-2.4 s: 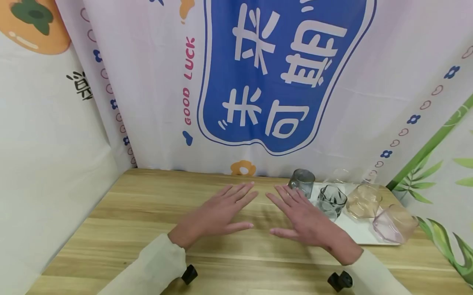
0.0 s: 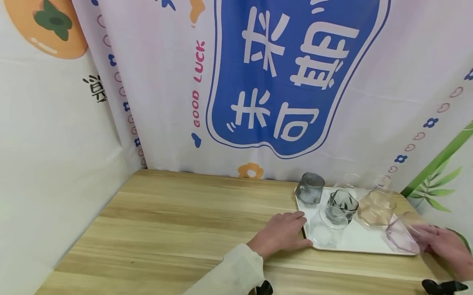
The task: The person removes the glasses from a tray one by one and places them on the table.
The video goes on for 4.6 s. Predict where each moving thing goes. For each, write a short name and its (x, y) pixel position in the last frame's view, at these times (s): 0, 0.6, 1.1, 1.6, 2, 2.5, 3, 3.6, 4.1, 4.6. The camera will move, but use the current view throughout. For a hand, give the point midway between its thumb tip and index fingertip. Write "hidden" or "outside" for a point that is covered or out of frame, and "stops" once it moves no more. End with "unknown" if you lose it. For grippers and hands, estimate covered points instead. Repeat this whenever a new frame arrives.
white rectangular tray: (353, 223) (353, 223) (343, 220) (324, 218) (307, 215) (300, 215) stops
clear faceted glass: (327, 229) (327, 228) (315, 226) (291, 222) (274, 220) (268, 220) (267, 218) (268, 217) (269, 218) (264, 215)
smoky grey rounded glass: (310, 189) (309, 189) (301, 187) (283, 184) (268, 183) (263, 182) stops
dark twisted-cut tumbler: (341, 207) (341, 207) (331, 205) (312, 203) (295, 202) (289, 201) stops
pink faceted glass: (407, 234) (406, 234) (395, 233) (373, 231) (355, 227) (349, 227) stops
amber faceted glass: (376, 208) (376, 208) (367, 207) (346, 205) (329, 202) (323, 202) stops
clear rounded glass: (348, 186) (348, 186) (341, 185) (324, 183) (308, 181) (303, 181) stops
tall clear glass: hidden hidden hidden (356, 186) (338, 183) (333, 182) stops
left hand: (301, 231) (301, 231) (290, 227) (269, 222) (252, 221) (246, 221) (260, 206) (269, 208) (271, 209) (264, 203)

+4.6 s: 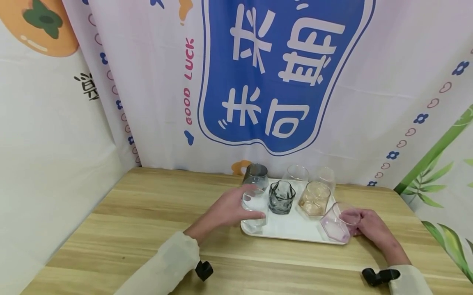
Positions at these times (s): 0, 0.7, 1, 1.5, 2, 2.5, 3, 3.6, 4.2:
clear faceted glass: (254, 211) (204, 187) (182, 181) (157, 176) (150, 174) (149, 175) stops
left hand: (255, 200) (204, 177) (181, 169) (153, 163) (144, 162) (142, 163) (143, 162) (188, 164) (239, 174)

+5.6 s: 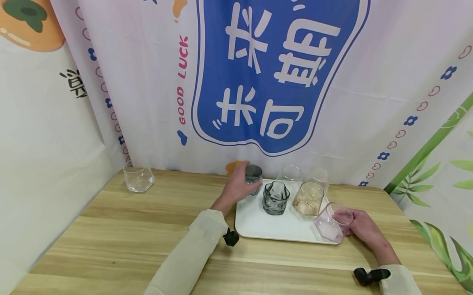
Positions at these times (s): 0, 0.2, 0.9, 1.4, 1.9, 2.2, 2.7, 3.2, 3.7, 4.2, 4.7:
smoky grey rounded glass: hidden (252, 180) (243, 179) (221, 178) (201, 178) (189, 179) (173, 178) (166, 178) stops

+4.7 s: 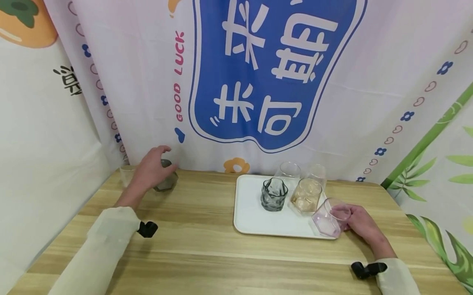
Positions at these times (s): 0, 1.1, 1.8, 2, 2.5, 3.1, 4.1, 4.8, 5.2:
dark twisted-cut tumbler: (273, 194) (273, 194) (274, 194) (275, 194) (275, 194) (275, 195) (237, 186) (212, 183) (201, 180)
left hand: (169, 158) (245, 187) (265, 187) (267, 187) (270, 188) (270, 190) (234, 179) (206, 176) (195, 174)

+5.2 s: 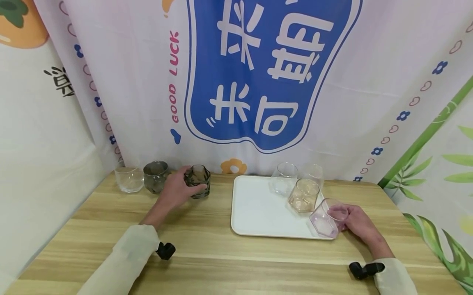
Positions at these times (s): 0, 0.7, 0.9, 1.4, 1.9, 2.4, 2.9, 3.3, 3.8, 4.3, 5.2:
dark twisted-cut tumbler: (197, 182) (188, 180) stops
left hand: (192, 175) (182, 174) (181, 175) (180, 177) (182, 177) (212, 179) (264, 199) (292, 208) (315, 213) (325, 212) (330, 211)

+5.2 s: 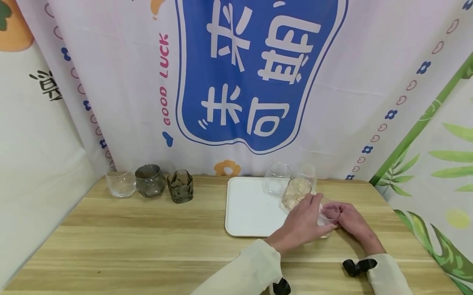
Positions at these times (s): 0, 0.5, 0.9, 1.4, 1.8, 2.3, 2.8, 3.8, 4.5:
pink faceted glass: (326, 218) (323, 218) (319, 218) (305, 217) (284, 212) (260, 203) (242, 195) (216, 180) (210, 184)
left hand: (323, 210) (320, 212) (317, 213) (302, 210) (282, 204) (258, 197) (240, 189) (214, 172) (209, 172)

